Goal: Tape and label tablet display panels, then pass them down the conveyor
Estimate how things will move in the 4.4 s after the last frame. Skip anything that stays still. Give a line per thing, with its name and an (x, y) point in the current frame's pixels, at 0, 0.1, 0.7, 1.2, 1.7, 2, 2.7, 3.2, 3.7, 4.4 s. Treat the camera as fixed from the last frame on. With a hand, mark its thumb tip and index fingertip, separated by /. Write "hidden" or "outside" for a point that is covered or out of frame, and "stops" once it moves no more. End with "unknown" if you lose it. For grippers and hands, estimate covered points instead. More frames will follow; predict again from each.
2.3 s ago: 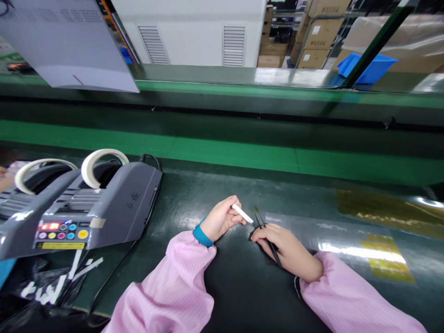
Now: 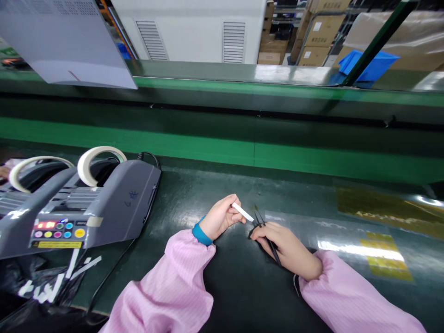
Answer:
black tweezers: (269, 241) (269, 242) (269, 241) (269, 241) (269, 241) (269, 241) (269, 241) (269, 241) (269, 241) (267, 222)
white tape strip: (242, 212) (242, 212) (243, 212) (243, 212) (243, 212) (242, 212) (243, 212) (243, 212) (243, 212) (233, 183)
small yellow tape piece: (256, 207) (256, 207) (257, 207) (257, 207) (257, 207) (256, 207) (256, 207) (256, 207) (256, 207) (260, 193)
left hand: (241, 195)/(233, 208) (241, 195)/(233, 208) (242, 195)/(233, 209) (242, 195)/(233, 209) (242, 195)/(234, 208) (241, 195)/(234, 208) (241, 195)/(233, 209) (241, 195)/(234, 209) (241, 195)/(234, 209) (222, 184)/(225, 191)
right hand: (258, 238)/(251, 243) (258, 238)/(251, 243) (258, 238)/(251, 242) (258, 238)/(252, 243) (258, 238)/(252, 243) (258, 238)/(251, 243) (259, 238)/(251, 243) (258, 238)/(252, 243) (258, 238)/(251, 243) (261, 220)/(255, 225)

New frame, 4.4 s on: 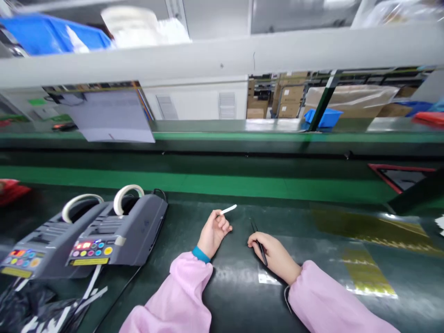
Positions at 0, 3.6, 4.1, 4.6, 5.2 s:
black tweezers: (259, 244) (236, 199) (308, 223) (306, 244) (263, 271)
white tape strip: (228, 209) (206, 199) (190, 198) (181, 201) (211, 214)
small yellow tape piece: (251, 217) hidden hidden hidden (227, 271)
tablet display panel: (404, 178) (261, 195) (243, 205) (233, 238) (230, 236)
red bubble wrap sleeve: (401, 179) (271, 199) (254, 210) (251, 242) (246, 238)
left hand: (219, 209)/(223, 217) (246, 208)/(215, 192) (222, 200)/(198, 195) (212, 215)/(190, 201) (227, 240)/(219, 213)
right hand: (254, 242)/(249, 247) (234, 192)/(234, 190) (286, 213)/(295, 220) (296, 234)/(282, 230) (248, 267)/(253, 273)

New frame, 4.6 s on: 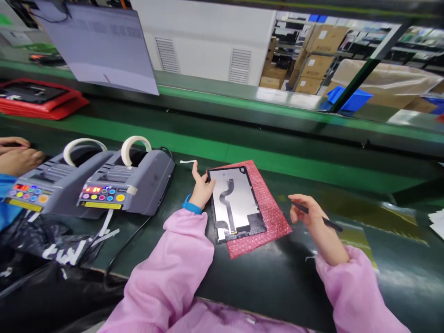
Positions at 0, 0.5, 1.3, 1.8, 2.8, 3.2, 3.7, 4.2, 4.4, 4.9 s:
black tweezers: (316, 215) (267, 233) (260, 243) stops
white tape strip: (187, 162) (221, 177) (228, 179) (231, 180) (233, 180) (234, 181) (239, 185) stops
red bubble wrap sleeve: (251, 209) (244, 199) stops
left hand: (218, 179)/(196, 163) (233, 204)/(232, 177) unknown
right hand: (310, 205)/(291, 201) (253, 228)/(256, 233) (248, 238)/(252, 242) stops

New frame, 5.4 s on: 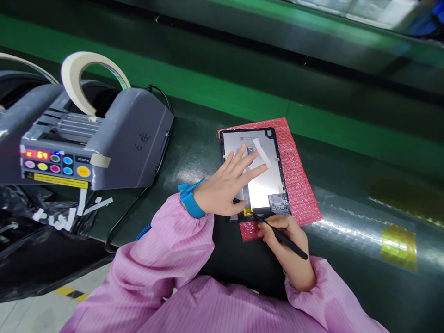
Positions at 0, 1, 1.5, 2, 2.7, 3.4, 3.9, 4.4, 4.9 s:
black tweezers: (280, 237) (325, 238) (358, 239) (418, 240) (255, 170) (252, 170) (257, 150) (282, 159) (342, 88)
white tape strip: (262, 154) hidden hidden hidden (239, 174) (236, 180) (239, 173) (240, 175) (281, 93)
small yellow tape piece: (248, 212) hidden hidden hidden (245, 213) (245, 213) (245, 213) (247, 211) (278, 122)
tablet display panel: (255, 175) (255, 175) (255, 175) (255, 175) (255, 175) (255, 175) (255, 175) (253, 178) (300, 94)
red bubble wrap sleeve: (271, 179) (271, 179) (271, 179) (271, 179) (271, 179) (271, 179) (271, 179) (264, 189) (313, 98)
left hand: (242, 201)/(269, 166) (255, 200)/(282, 175) unknown
right hand: (263, 227)/(268, 231) (317, 218)/(299, 208) unknown

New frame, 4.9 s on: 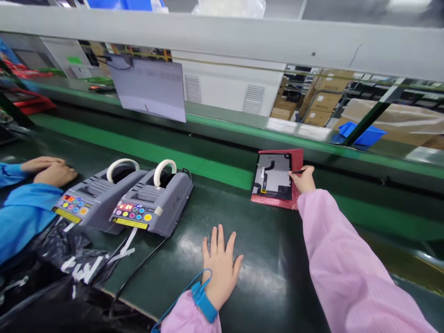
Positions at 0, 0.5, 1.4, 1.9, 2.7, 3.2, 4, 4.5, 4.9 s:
black tweezers: (298, 172) (360, 213) outside (437, 314) (396, 291) (369, 282) (335, 269) (328, 252) (320, 254)
tablet display panel: (273, 176) (276, 163) stops
small yellow tape piece: hidden hidden (397, 290) (390, 287) (343, 267) (325, 266) (299, 263) (299, 247) (291, 250)
white tape strip: (130, 240) (130, 240) (130, 240) (130, 240) (130, 240) (128, 254) (264, 224) (266, 208) (264, 201)
left hand: (236, 253)/(234, 233) (238, 257)/(242, 239) (318, 314)/(340, 300) (319, 316)/(341, 300) (316, 314)/(333, 303) (130, 274)/(137, 269) (258, 229)/(256, 228) (259, 214)/(258, 214) (259, 208)/(258, 209)
right hand: (287, 172)/(302, 171) (345, 199)/(340, 204) (413, 297)/(418, 309) (403, 288)/(410, 304) (375, 272)/(383, 290) unknown

